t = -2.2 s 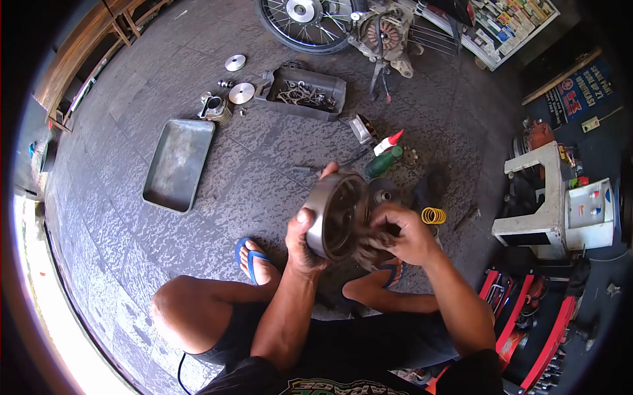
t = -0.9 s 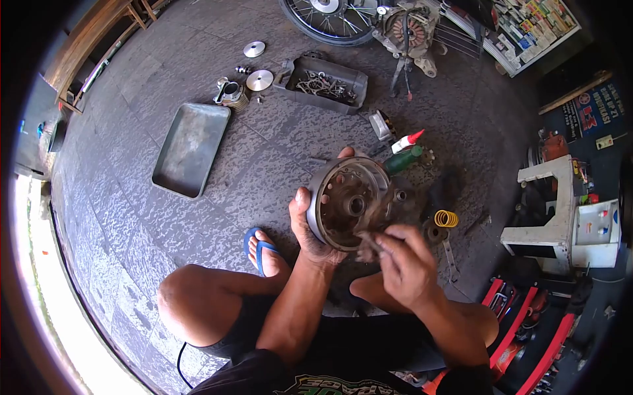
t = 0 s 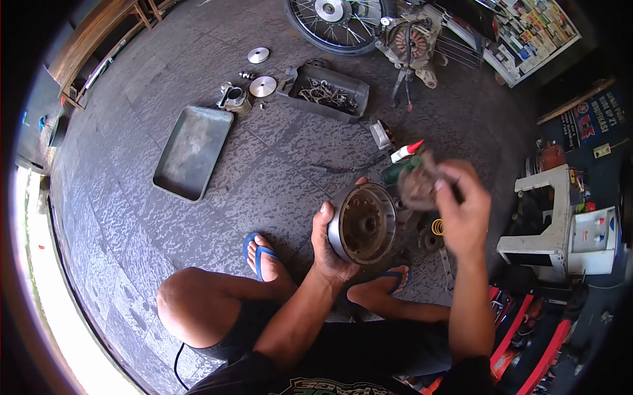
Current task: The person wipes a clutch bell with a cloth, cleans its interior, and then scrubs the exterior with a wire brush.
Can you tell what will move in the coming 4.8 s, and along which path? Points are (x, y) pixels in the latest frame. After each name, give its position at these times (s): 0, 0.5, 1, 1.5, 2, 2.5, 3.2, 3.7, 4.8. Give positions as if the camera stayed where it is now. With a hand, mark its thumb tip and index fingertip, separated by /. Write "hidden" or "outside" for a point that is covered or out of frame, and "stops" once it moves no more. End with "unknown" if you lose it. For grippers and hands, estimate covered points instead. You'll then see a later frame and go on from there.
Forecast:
round metal clutch bell: (364, 224) (361, 222) (343, 212) (345, 211) (348, 221) (357, 229) (368, 237) (363, 232) (393, 248)
dirty brown cloth: (419, 185) (401, 206) (391, 236) (409, 206) (424, 201) (417, 211) (399, 233) (401, 225) (391, 271)
left hand: (325, 199)/(367, 181) (322, 199)/(362, 181) (309, 202)/(339, 161) (306, 195)/(342, 159) (308, 216)/(355, 162) (326, 229)/(368, 170) (330, 232)/(379, 176) (331, 218)/(381, 174) (373, 239)/(406, 197)
right hand: (440, 180)/(437, 164) (415, 200)/(411, 192) (399, 230)/(396, 220) (432, 206)/(434, 195) (427, 214)/(433, 201) (419, 223)/(426, 209) (392, 270)/(395, 248) (395, 266)/(398, 235) (396, 291)/(387, 272)

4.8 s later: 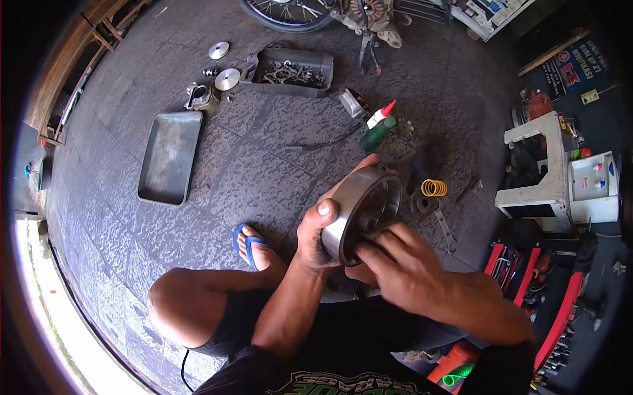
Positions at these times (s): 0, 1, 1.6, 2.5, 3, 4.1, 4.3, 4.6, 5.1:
round metal clutch bell: (361, 213) (381, 228) (392, 233) (380, 214) (387, 231) (357, 210) (372, 222) (375, 230) (364, 236)
dirty brown cloth: (369, 240) (413, 226) (395, 246) (393, 231) (381, 263) (375, 198) (376, 198) (367, 211) (379, 125)
left hand: (328, 205)/(372, 156) (337, 215)/(392, 191) (354, 243)/(407, 204) (301, 187)/(398, 188) (354, 241)/(390, 185) (301, 175)/(373, 164) (327, 179)/(391, 179) (332, 183)/(398, 192) (312, 202)/(375, 198)
right hand: (379, 261)/(363, 241) (391, 273)/(393, 250) (386, 279)/(380, 260) (392, 269)/(387, 248) (373, 280)/(369, 252) (415, 208)/(402, 181) (403, 186)/(392, 168) (386, 196)/(368, 177) (393, 131)/(393, 120)

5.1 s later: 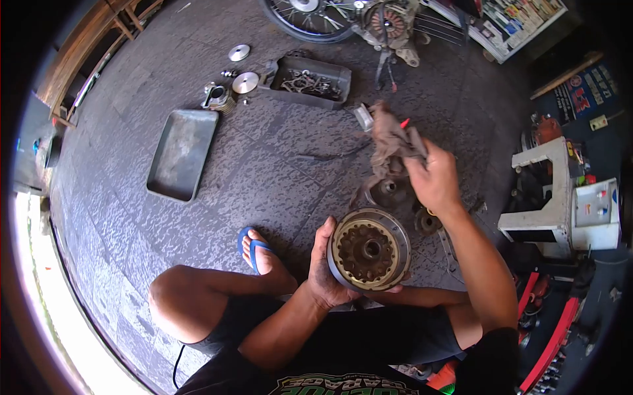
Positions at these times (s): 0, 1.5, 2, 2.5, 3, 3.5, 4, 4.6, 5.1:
round metal clutch bell: (370, 250) (279, 192) (293, 196) (331, 200) (355, 218) (371, 220) (363, 217) (381, 222) (390, 229)
dirty brown cloth: (393, 144) (349, 233) (376, 194) (376, 222) (398, 231) (395, 249) (397, 222) (369, 265) (364, 287)
left hand: (322, 213)/(384, 215) (220, 206)/(263, 163) (230, 198)/(287, 151) (274, 206)/(345, 139) (301, 223)/(377, 164) (327, 225)/(387, 167) (323, 220)/(379, 162) (359, 227)/(393, 173) (364, 238)/(396, 174)
right hand: (406, 152)/(407, 141) (346, 216)/(359, 187) (397, 186)/(400, 172) (387, 223)/(395, 208) (383, 274)/(382, 237) (405, 256)/(402, 229) (377, 267)/(393, 229) (371, 271)/(373, 252) (373, 279)/(373, 270)

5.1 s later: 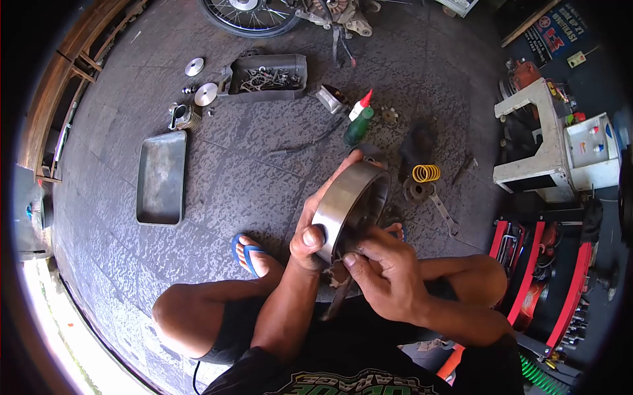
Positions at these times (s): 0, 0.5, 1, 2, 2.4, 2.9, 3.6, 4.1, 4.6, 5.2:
round metal clutch bell: (351, 212) (355, 207) (349, 222) (365, 198) (373, 199) (376, 195) (372, 215) (383, 196) (333, 184) (334, 197)
dirty brown cloth: (341, 277) (349, 271) (383, 222) (370, 246) (365, 243) (369, 248) (385, 239) (384, 242) (483, 186) (442, 206)
left hand: (314, 230)/(352, 151) (334, 231)/(354, 152) (302, 226)/(362, 170) (323, 218)/(371, 142) (345, 232)/(376, 137) (353, 217)/(375, 146) (324, 235)/(376, 162) (379, 232)/(374, 156) (258, 175)/(344, 141) (268, 200)/(331, 145)
right hand: (349, 267)/(347, 257) (351, 259)/(354, 246) (378, 267)/(375, 244) (379, 251)/(367, 230) (373, 254)/(370, 233) (358, 272)/(365, 234) (385, 260)/(381, 238) (391, 219)/(380, 209) (490, 185)/(492, 168) (453, 223)/(454, 197)

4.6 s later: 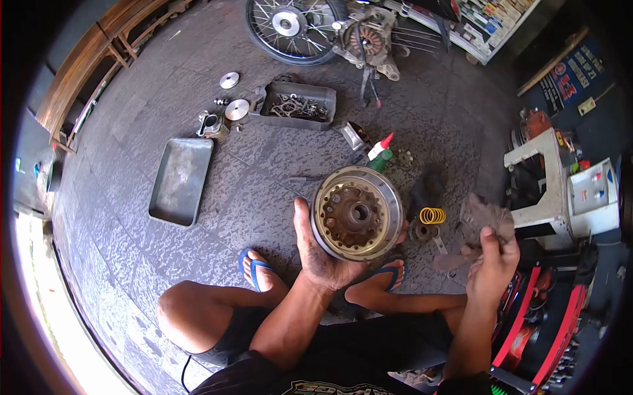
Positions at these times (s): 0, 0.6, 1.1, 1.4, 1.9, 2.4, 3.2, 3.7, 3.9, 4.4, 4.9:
round metal clutch bell: (357, 213) (358, 223) (377, 235) (374, 222) (376, 231) (364, 229) (352, 219) (325, 212) (307, 205) (306, 207) (324, 210)
dirty brown cloth: (481, 227) (444, 241) (393, 252) (400, 276) (395, 269) (355, 206) (390, 186) (371, 244) (400, 203) (414, 224) (353, 245)
left hand: (295, 195)/(370, 179) (306, 217)/(359, 180) (339, 223)/(384, 204) (331, 199)/(382, 188) (334, 204)/(385, 197) (342, 213)/(365, 201) (314, 217)/(351, 194) (282, 226)/(319, 168) (271, 227)/(297, 158) (271, 229)/(304, 164) (271, 209)/(321, 181)
right hand: (487, 227)/(490, 213) (452, 256)/(454, 234) (395, 276)/(393, 250) (404, 269)/(391, 253) (404, 267)/(397, 253) (381, 186)/(375, 192) (385, 182)/(389, 181) (376, 231)/(378, 223) (404, 196)/(409, 191) (434, 210)/(445, 196) (343, 270)/(341, 241)

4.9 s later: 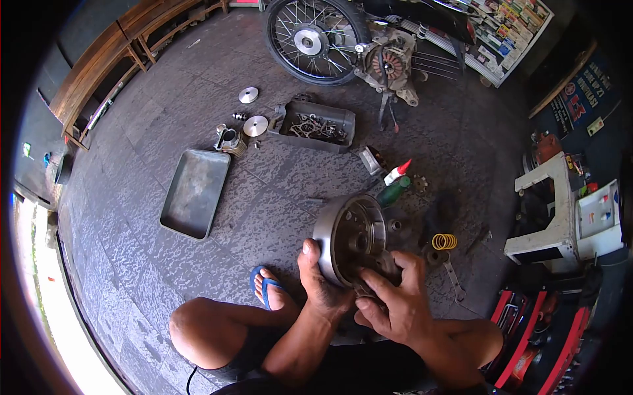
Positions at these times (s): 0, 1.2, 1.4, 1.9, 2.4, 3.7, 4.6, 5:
round metal clutch bell: (350, 240) (384, 260) (390, 262) (408, 271) (411, 267) (397, 257) (359, 224) (376, 239)
dirty brown cloth: (376, 275) (391, 281) (399, 284) (429, 260) (455, 237) (403, 238) (449, 311) (440, 312)
left hand: (300, 238)/(346, 210) (337, 259)/(391, 229) (369, 283)/(395, 223) (415, 273)/(381, 220) (383, 243)/(402, 247) (375, 242)/(395, 238) (317, 207)/(342, 198) (372, 221)/(370, 219)
right hand: (364, 297)/(366, 271) (406, 268)/(402, 241) (406, 270)/(401, 238) (454, 256)/(427, 240) (465, 239)/(457, 233) (406, 253)/(410, 240) (448, 298)/(451, 290) (469, 260)/(469, 266)

